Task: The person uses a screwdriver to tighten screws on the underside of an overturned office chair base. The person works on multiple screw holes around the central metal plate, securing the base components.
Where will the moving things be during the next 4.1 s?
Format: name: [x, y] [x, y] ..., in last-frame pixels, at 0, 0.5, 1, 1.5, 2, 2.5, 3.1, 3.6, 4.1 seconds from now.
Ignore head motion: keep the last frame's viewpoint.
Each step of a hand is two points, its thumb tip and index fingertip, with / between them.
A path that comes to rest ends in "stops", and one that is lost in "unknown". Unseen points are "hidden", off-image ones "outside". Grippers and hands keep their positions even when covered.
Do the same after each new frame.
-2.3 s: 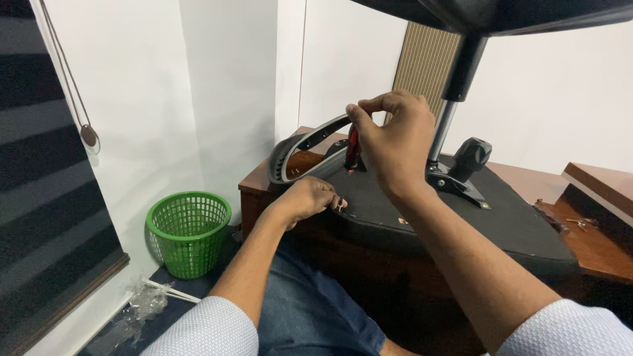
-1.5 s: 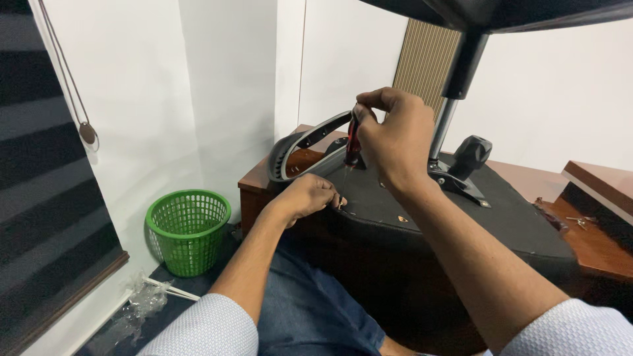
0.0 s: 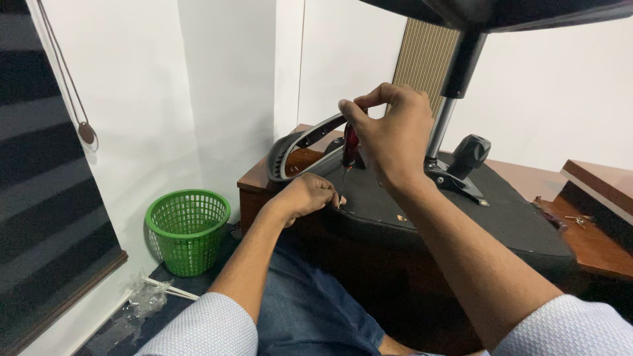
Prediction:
right hand: [349, 107]/[358, 114] [362, 113]/[361, 106] [367, 111]/[359, 101] [363, 105]/[370, 94] [355, 109]/[365, 108] [351, 106]/[364, 106] [355, 109]/[360, 112] [361, 111]/[362, 104] [363, 116]/[362, 104]

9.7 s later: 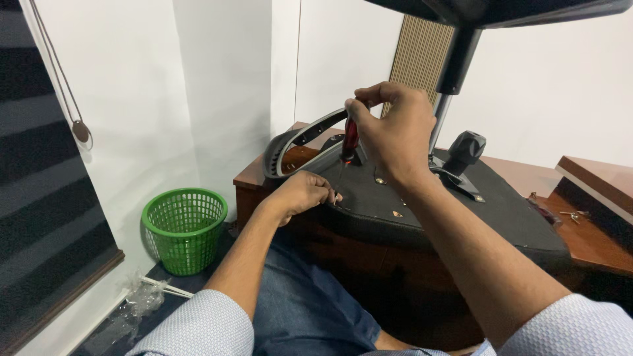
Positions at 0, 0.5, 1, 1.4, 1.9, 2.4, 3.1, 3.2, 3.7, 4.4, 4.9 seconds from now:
right hand: [354, 108]/[358, 105] [352, 106]/[356, 106] [356, 109]/[354, 104] [336, 109]/[336, 106] [355, 105]/[361, 96] [351, 103]/[359, 102] [358, 108]/[363, 103] [360, 105]/[363, 98] [371, 112]/[375, 103] [376, 111]/[374, 102] [369, 110]/[369, 97]

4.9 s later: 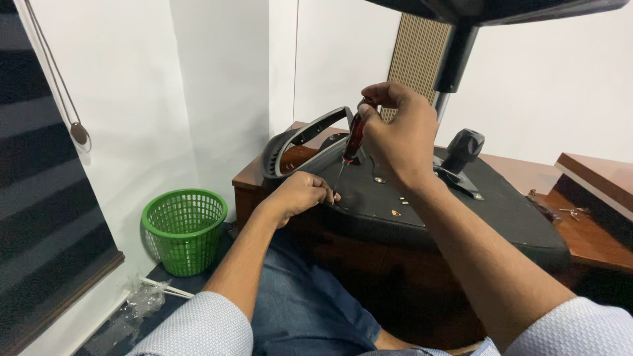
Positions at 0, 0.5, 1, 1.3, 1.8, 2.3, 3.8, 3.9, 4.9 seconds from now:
small metal screw: [332, 201] [335, 199] [340, 194] [338, 195] [338, 194] stops
left hand: [324, 196]/[334, 201] [336, 196]/[333, 191] stops
right hand: [366, 108]/[366, 96] [356, 102]/[361, 93] [352, 101]/[358, 97] [359, 104]/[360, 99] [365, 105]/[373, 94] [359, 92]/[364, 87] [356, 101]/[360, 97] [352, 104]/[360, 100] [375, 106]/[373, 99]

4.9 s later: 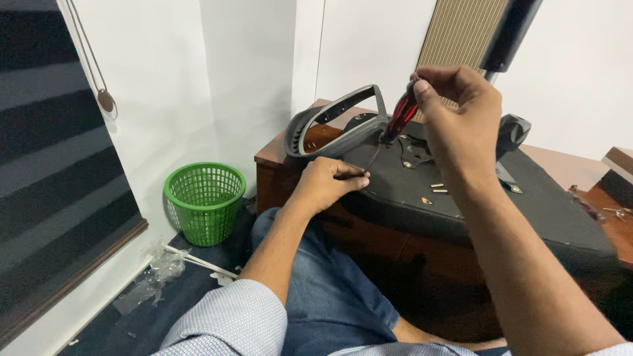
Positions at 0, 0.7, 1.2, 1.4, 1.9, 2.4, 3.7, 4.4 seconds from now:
right hand: [420, 84]/[417, 76] [436, 88]/[438, 81] [433, 84]/[428, 78] [422, 84]/[431, 78] [418, 84]/[425, 74] [421, 89]/[426, 77] [427, 86]/[432, 80] [424, 92]/[424, 77]

